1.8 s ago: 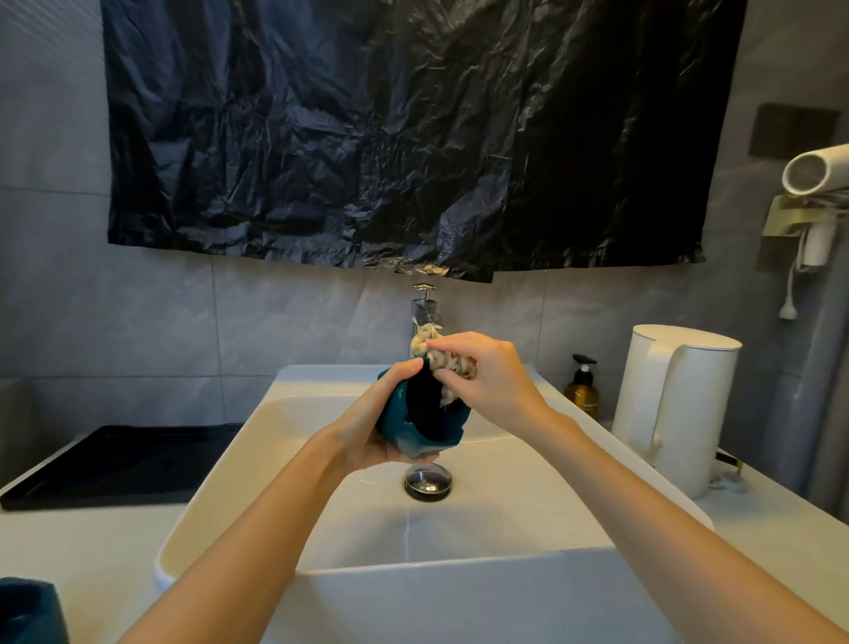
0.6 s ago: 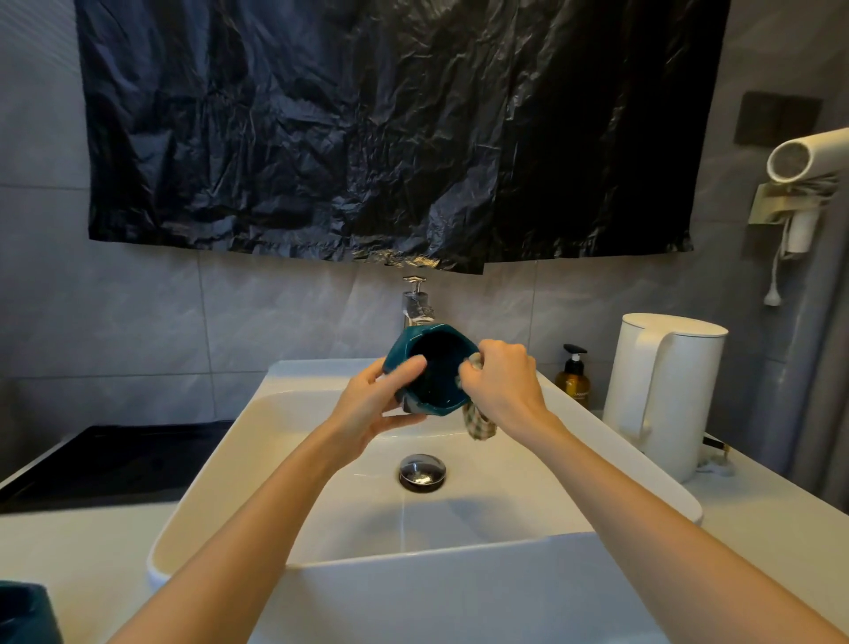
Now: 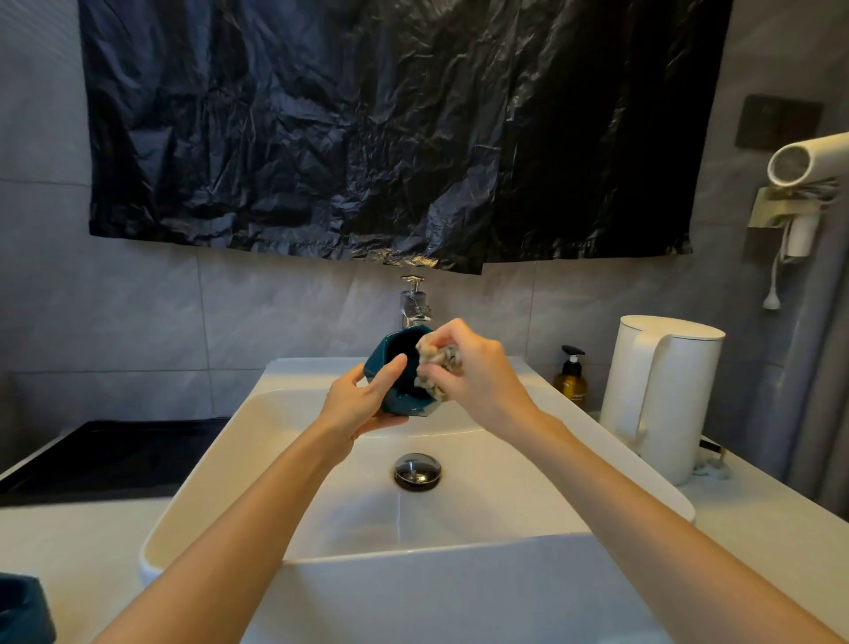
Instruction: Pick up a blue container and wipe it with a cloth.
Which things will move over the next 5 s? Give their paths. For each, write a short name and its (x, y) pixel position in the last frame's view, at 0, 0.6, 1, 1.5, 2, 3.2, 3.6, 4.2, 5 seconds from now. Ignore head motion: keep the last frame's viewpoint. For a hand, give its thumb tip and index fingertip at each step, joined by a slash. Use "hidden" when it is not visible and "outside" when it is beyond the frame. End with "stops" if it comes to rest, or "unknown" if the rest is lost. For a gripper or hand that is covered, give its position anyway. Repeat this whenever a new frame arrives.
teal faceted ceramic container: (405, 373) (408, 372) (422, 391) (420, 399) (410, 396) (418, 362) (420, 368) (438, 372) (414, 409)
checkered cloth: (436, 368) (413, 392) (467, 327) (428, 348) (422, 349) (460, 373) (462, 350) (456, 337) (402, 368)
left hand: (405, 359)/(394, 365) (398, 368)/(389, 362) (418, 395)/(404, 362) (419, 400)/(409, 366) (419, 393)/(406, 363) (403, 369)/(396, 346) (409, 372)/(400, 347) (426, 369)/(407, 345) (401, 392)/(397, 373)
right hand: (418, 364)/(429, 344) (426, 386)/(402, 386) (475, 323)/(467, 306) (435, 353)/(418, 341) (403, 368)/(394, 365) (443, 366)/(448, 362) (447, 352)/(446, 322) (458, 341)/(448, 325) (421, 373)/(390, 355)

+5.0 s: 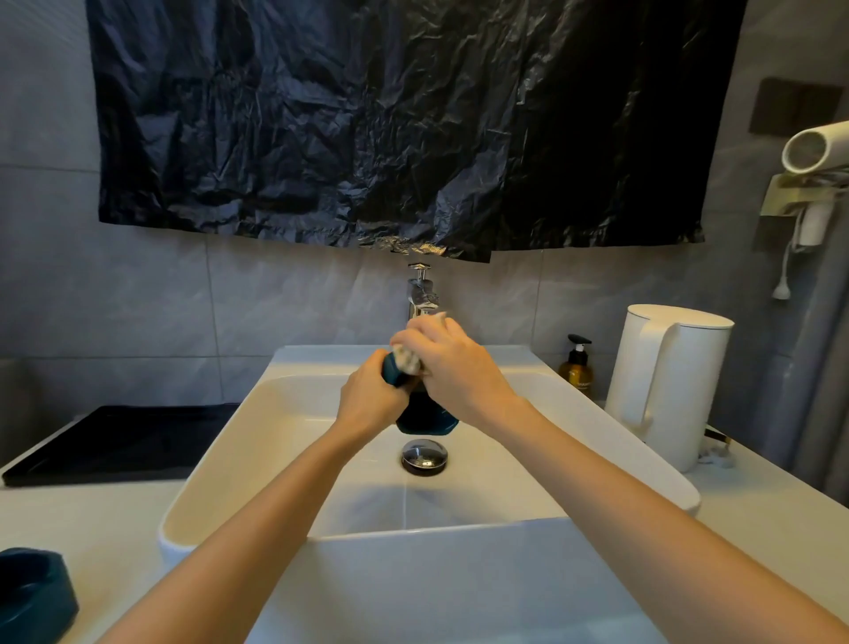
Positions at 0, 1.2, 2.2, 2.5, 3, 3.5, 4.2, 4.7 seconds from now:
teal faceted ceramic container: (422, 396) (404, 354) (400, 367) (415, 391) (408, 386) (405, 375) (394, 345) (406, 346)
checkered cloth: (410, 355) (445, 394) (465, 375) (418, 354) (456, 401) (445, 427) (391, 441) (426, 411)
left hand: (409, 378)/(404, 360) (394, 352)/(381, 342) (392, 375)/(380, 365) (400, 390)/(391, 381) (394, 385)/(384, 374) (387, 375)/(377, 361) (378, 358)/(366, 344) (392, 354)/(383, 330)
right hand: (429, 359)/(398, 341) (432, 349)/(440, 340) (428, 367)/(444, 324) (427, 354)/(399, 322) (437, 368)/(441, 368) (435, 366)/(432, 374) (396, 382)/(400, 385) (436, 346)/(438, 325)

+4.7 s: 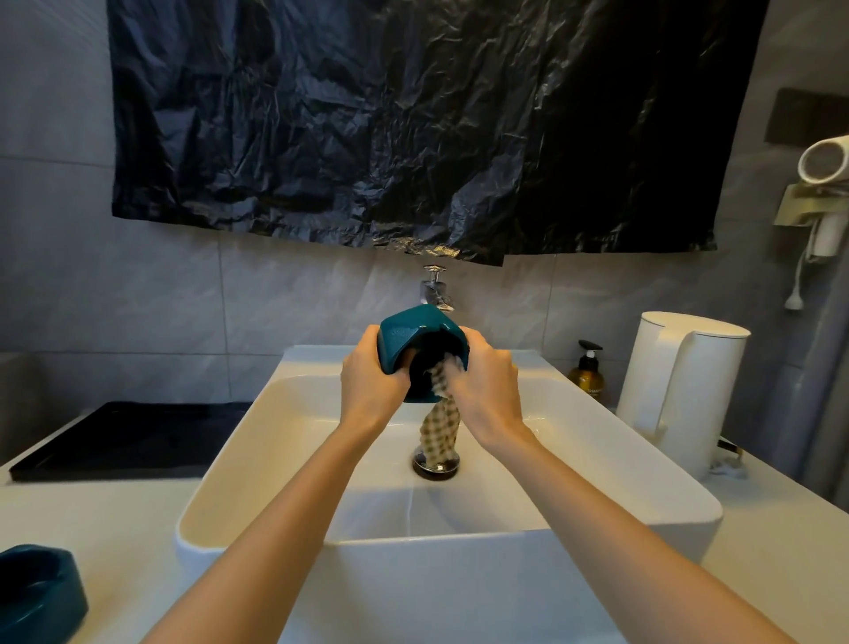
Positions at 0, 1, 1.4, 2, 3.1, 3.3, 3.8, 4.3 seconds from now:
teal faceted ceramic container: (422, 348) (470, 338) (437, 357) (430, 377) (439, 380) (440, 383) (444, 376) (431, 367)
checkered cloth: (440, 414) (491, 404) (477, 409) (470, 395) (484, 404) (478, 371) (488, 419) (474, 426)
left hand: (407, 355)/(399, 331) (443, 338)/(466, 350) (419, 334)/(430, 341) (429, 344)/(441, 353) (432, 344)/(451, 349) (436, 344)/(455, 351) (430, 340)/(453, 344) (405, 331)/(430, 338)
right hand: (452, 349)/(454, 328) (490, 340)/(504, 327) (460, 391)/(468, 344) (460, 364)/(457, 345) (478, 340)/(460, 322) (477, 341)/(453, 321) (489, 364)/(475, 344) (476, 371)/(468, 353)

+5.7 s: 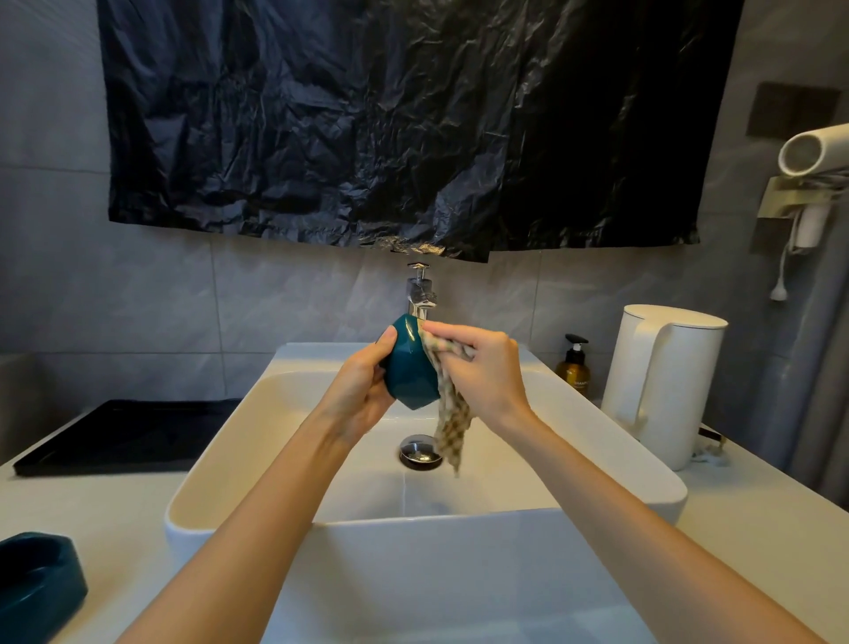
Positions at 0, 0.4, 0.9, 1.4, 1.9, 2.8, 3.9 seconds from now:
teal faceted ceramic container: (413, 363) (401, 360) (428, 400) (438, 408) (438, 399) (462, 369) (464, 359)
checkered cloth: (450, 396) (424, 377) (413, 377) (422, 380) (414, 373) (358, 321) (434, 419)
left hand: (397, 329)/(419, 335) (415, 350)/(429, 358) (422, 357)/(440, 363) (434, 350)/(443, 368) (404, 330)/(426, 350) (331, 302)/(341, 293) (453, 359)/(455, 344)
right hand: (438, 342)/(428, 319) (418, 310)/(434, 306) (399, 402)/(423, 320) (405, 401)/(432, 332) (425, 406)/(471, 328) (459, 350)/(444, 350) (466, 335)/(438, 337)

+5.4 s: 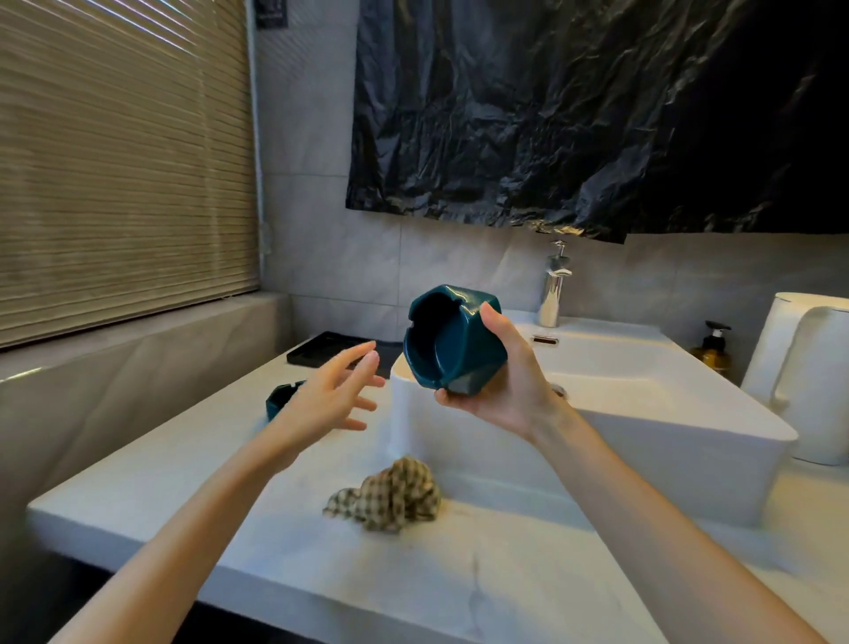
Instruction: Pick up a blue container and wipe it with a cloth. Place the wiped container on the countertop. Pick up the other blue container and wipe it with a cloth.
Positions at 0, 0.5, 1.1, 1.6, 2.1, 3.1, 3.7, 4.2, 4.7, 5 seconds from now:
teal faceted ceramic container: (455, 340) (303, 382) (182, 448) (175, 464) (173, 457) stops
teal faceted ceramic container: (285, 402) (285, 402) (285, 402) (285, 402) (304, 415) (360, 307) (504, 303) (505, 306) (418, 323) (397, 338)
checkered cloth: (391, 497) (391, 497) (391, 497) (391, 497) (391, 497) (391, 497) (391, 497) (391, 497) (391, 497) (369, 507)
left hand: (377, 354)/(381, 341) (266, 352)/(289, 328) (144, 421)/(143, 436) (144, 431)/(143, 448) (197, 379)/(196, 365) (341, 310)/(334, 291) (485, 323)/(492, 281) (495, 319)/(492, 285) (407, 319)/(400, 328) (386, 331)/(380, 343)
right hand: (467, 310)/(430, 321) (306, 332)/(265, 374) (200, 415)/(219, 414) (203, 426)/(217, 437) (304, 375)/(318, 372) (388, 292)/(386, 296) (531, 313)/(531, 283) (533, 298)/(530, 279) (448, 362)/(451, 366) (395, 494)/(378, 477)

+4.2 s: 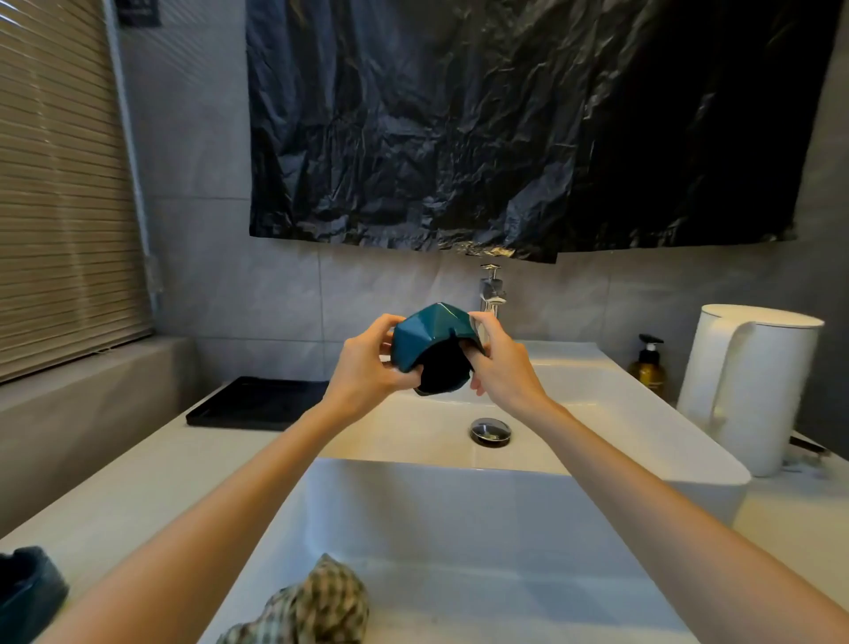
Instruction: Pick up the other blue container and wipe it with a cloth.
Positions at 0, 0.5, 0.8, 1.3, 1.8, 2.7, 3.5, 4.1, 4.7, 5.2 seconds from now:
teal faceted ceramic container: (435, 348) (328, 380) (298, 408) (361, 363) (474, 350) (494, 349) (483, 346) (484, 350) (487, 353) (477, 345)
checkered cloth: (308, 608) (308, 608) (283, 626) (479, 380) (509, 413) (522, 385) (488, 357) (497, 366) (498, 361) (485, 339)
left hand: (423, 370)/(416, 329) (317, 378)/(311, 388) (289, 398)/(285, 410) (351, 354)/(339, 362) (469, 342)/(453, 340) (504, 332)/(508, 331) (494, 329)/(502, 333) (497, 338)/(496, 331) (495, 339)/(502, 342) (482, 326)/(496, 331)
right hand: (464, 340)/(460, 317) (364, 439)/(368, 443) (308, 621)/(287, 594) (482, 346)/(469, 336) (498, 340)/(495, 346) (513, 333)/(529, 330) (486, 360)/(487, 340) (497, 364)/(486, 347) (500, 342)/(490, 328) (487, 339)/(490, 334)

